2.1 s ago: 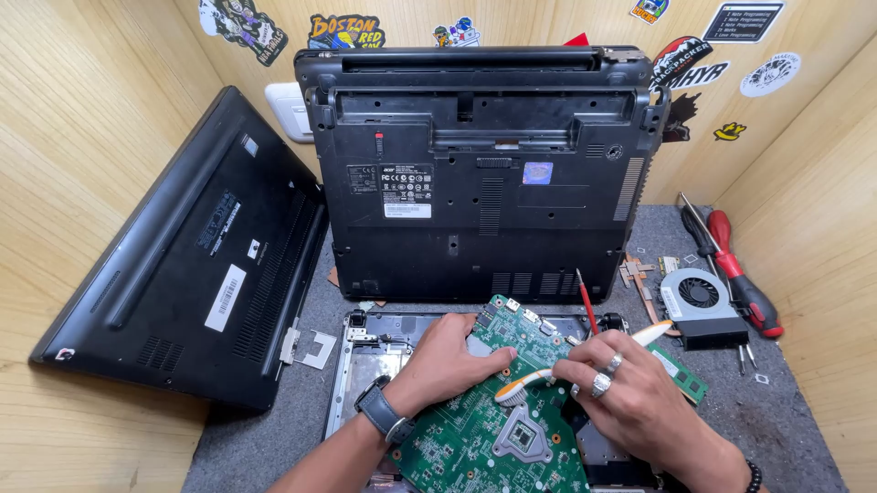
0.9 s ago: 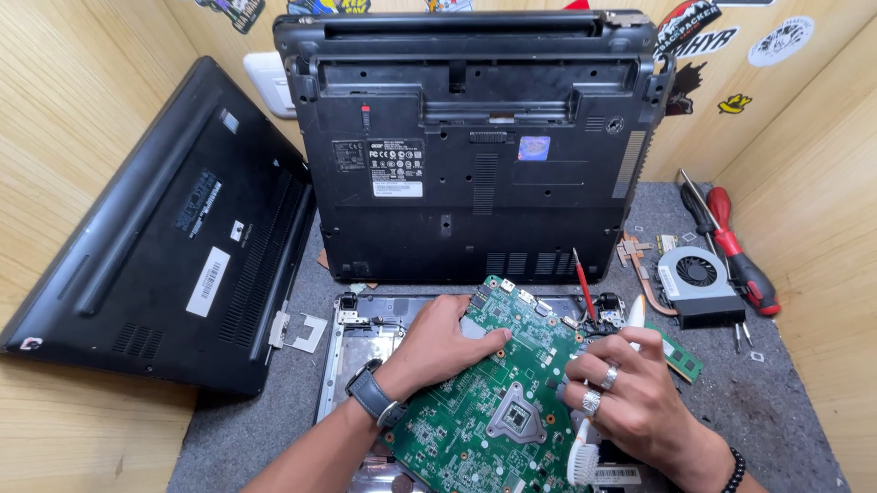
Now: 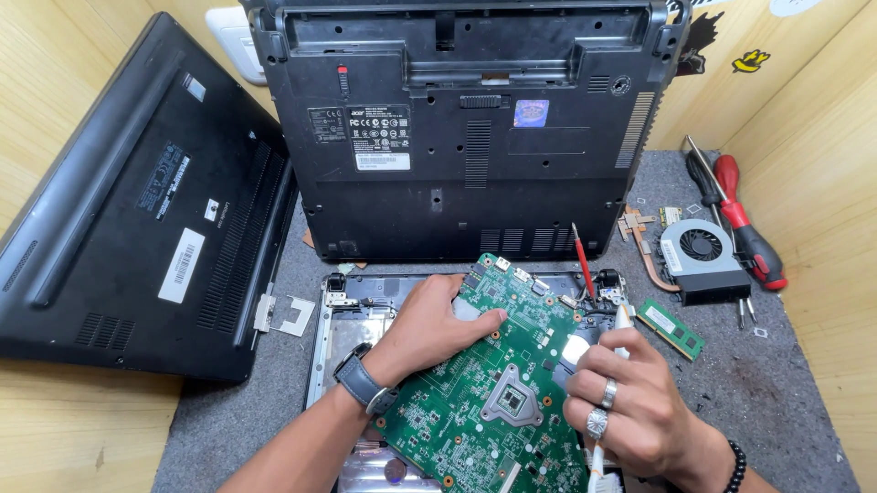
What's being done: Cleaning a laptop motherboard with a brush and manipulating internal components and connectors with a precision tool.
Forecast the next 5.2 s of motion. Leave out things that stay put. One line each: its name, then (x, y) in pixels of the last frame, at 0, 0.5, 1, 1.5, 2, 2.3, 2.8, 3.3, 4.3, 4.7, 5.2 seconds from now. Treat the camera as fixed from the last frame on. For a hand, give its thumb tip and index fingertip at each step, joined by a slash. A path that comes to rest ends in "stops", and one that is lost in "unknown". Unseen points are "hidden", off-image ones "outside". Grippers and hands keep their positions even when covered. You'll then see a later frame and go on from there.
orange and white toothbrush: (610, 408) (577, 408) (584, 348) (583, 334) (594, 385) (593, 399) (602, 395) (598, 390) (622, 357) (623, 356) (605, 361)
right hand: (577, 405)/(586, 420) (573, 412)/(553, 382) (546, 355)/(537, 340) (569, 351)/(516, 326) (529, 410)/(566, 400) (541, 402)/(560, 400) (542, 397)/(578, 413) (536, 386)/(564, 394) (576, 344)/(602, 372) (574, 328)/(604, 369) (548, 340)/(583, 379)

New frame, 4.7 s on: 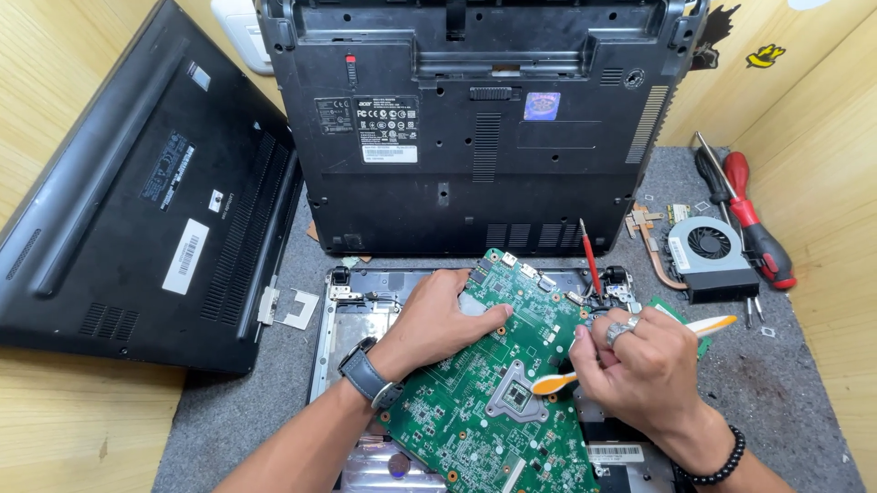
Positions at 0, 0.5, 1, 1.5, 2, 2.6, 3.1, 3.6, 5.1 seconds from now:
orange and white toothbrush: (632, 353) (613, 359) (592, 337) (578, 352) (577, 358) (587, 361) (593, 369) (610, 375) (608, 377)
right hand: (582, 324)/(612, 366) (555, 337)/(590, 376) (534, 359)/(553, 352) (540, 368)/(536, 363) (547, 362)/(545, 366) (565, 356)/(548, 365) (535, 375)/(540, 374) (539, 398)/(571, 393) (539, 404)/(568, 401)

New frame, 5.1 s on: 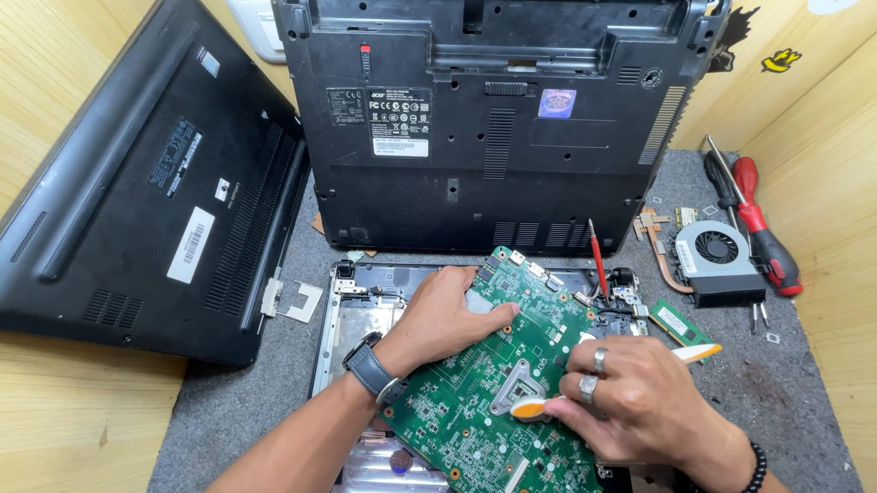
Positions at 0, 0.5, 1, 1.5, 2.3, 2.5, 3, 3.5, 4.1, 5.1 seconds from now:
orange and white toothbrush: (615, 379) (633, 360) (604, 385) (616, 359) (647, 339) (637, 339) (624, 343) (648, 335) (655, 334) (650, 322)
right hand: (544, 405)/(573, 402) (559, 369)/(587, 374) (529, 408)/(560, 405) (542, 356)/(566, 358) (579, 314)/(606, 326) (571, 317)/(598, 332) (562, 332)/(589, 340) (577, 313)/(611, 326) (584, 303)/(616, 317) (598, 292)/(620, 309)

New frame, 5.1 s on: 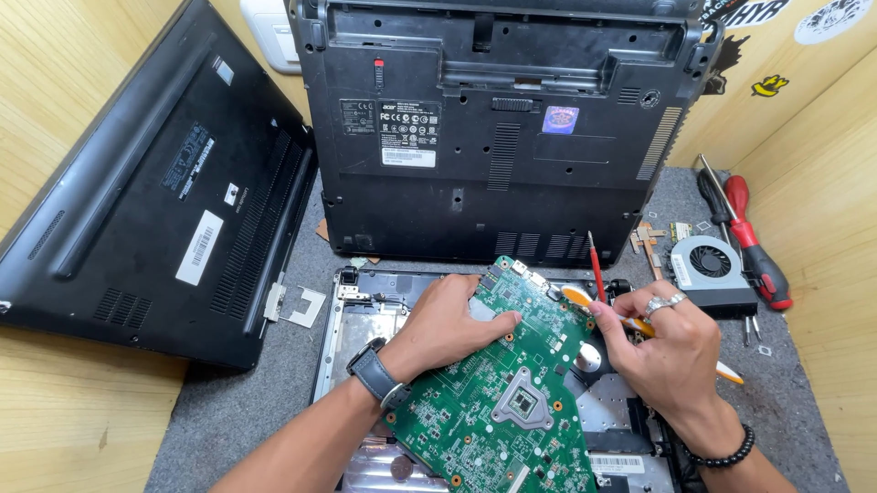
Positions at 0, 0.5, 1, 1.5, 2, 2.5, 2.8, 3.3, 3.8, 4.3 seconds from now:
orange and white toothbrush: (648, 333) (638, 333) (638, 333) (640, 332) (645, 326) (664, 304) (648, 313) (636, 323) (651, 314) (635, 319)
right hand: (598, 303)/(619, 320) (593, 308)/(614, 331) (597, 304)/(611, 325) (597, 300)/(616, 326) (591, 311)/(610, 319) (616, 278)/(634, 298) (596, 296)/(618, 306) (588, 309)/(603, 314) (604, 295)/(621, 310) (583, 313)/(606, 320)

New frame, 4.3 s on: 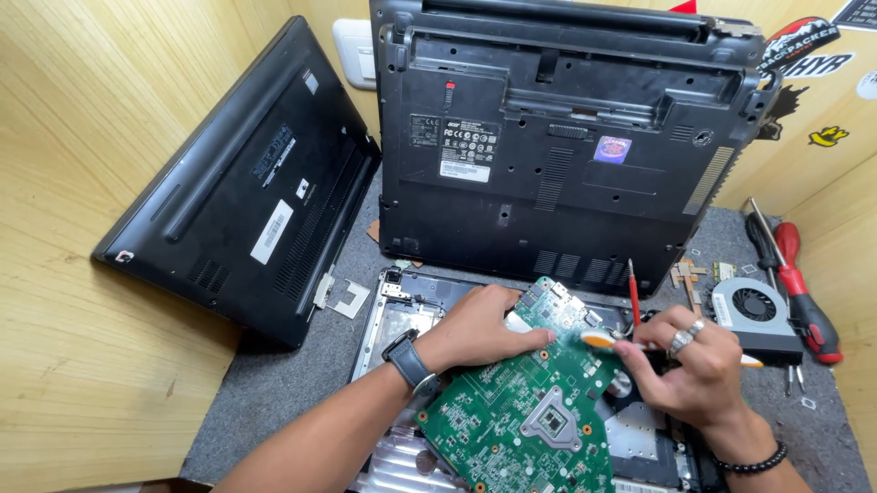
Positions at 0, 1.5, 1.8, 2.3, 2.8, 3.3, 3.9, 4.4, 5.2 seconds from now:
orange and white toothbrush: (669, 351) (678, 347) (679, 352) (666, 375) (648, 395) (627, 367) (634, 365) (645, 350) (634, 355)
green laptop motherboard: (525, 403) (529, 398) (532, 400) (531, 396) (536, 374) (550, 349) stops
left hand: (556, 336)/(501, 326) (546, 334)/(524, 308) (548, 339)/(530, 291) (547, 346)/(529, 317) (545, 358)/(528, 324) (534, 346)/(542, 286) (540, 343)/(536, 278) (538, 344)/(537, 285) (537, 345)/(535, 293)
right hand: (616, 339)/(639, 349) (633, 325)/(645, 338) (625, 332)/(640, 342) (606, 359)/(625, 366) (641, 414)/(653, 395) (635, 375)/(624, 351) (619, 383)/(621, 345) (672, 355)/(645, 331) (686, 340)/(648, 327)

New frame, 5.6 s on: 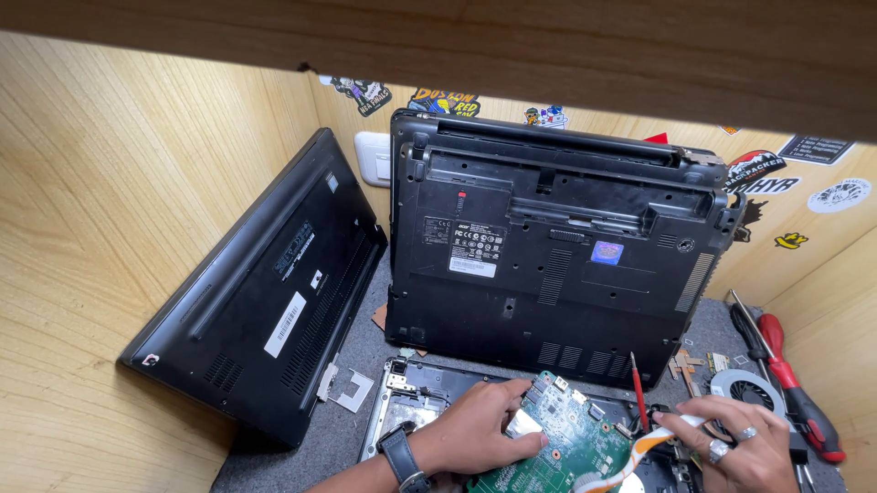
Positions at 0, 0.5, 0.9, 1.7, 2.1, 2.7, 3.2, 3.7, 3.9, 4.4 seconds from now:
orange and white toothbrush: (645, 444) (650, 444) (653, 442) (653, 445) (654, 443) (623, 461) (605, 450) (613, 477) (624, 465) (629, 456)
green laptop motherboard: (554, 448) (555, 447) (555, 447) (554, 448) (554, 449) (546, 491) stops
left hand: (546, 440)/(499, 440) (545, 440)/(538, 373) (546, 438)/(512, 437) (546, 440)/(535, 395) (547, 440)/(535, 396) (545, 435)/(539, 380) (547, 435)/(540, 408) (545, 433)/(533, 413) (543, 434)/(534, 406) (545, 435)/(524, 421)
right hand: (703, 426)/(661, 415) (711, 427)/(666, 416) (731, 431)/(669, 415) (736, 443)/(670, 414) (726, 437)/(668, 414) (683, 439)/(638, 430) (689, 448)/(627, 431) (683, 448)/(630, 453) (707, 448)/(641, 444) (706, 436)/(649, 434)

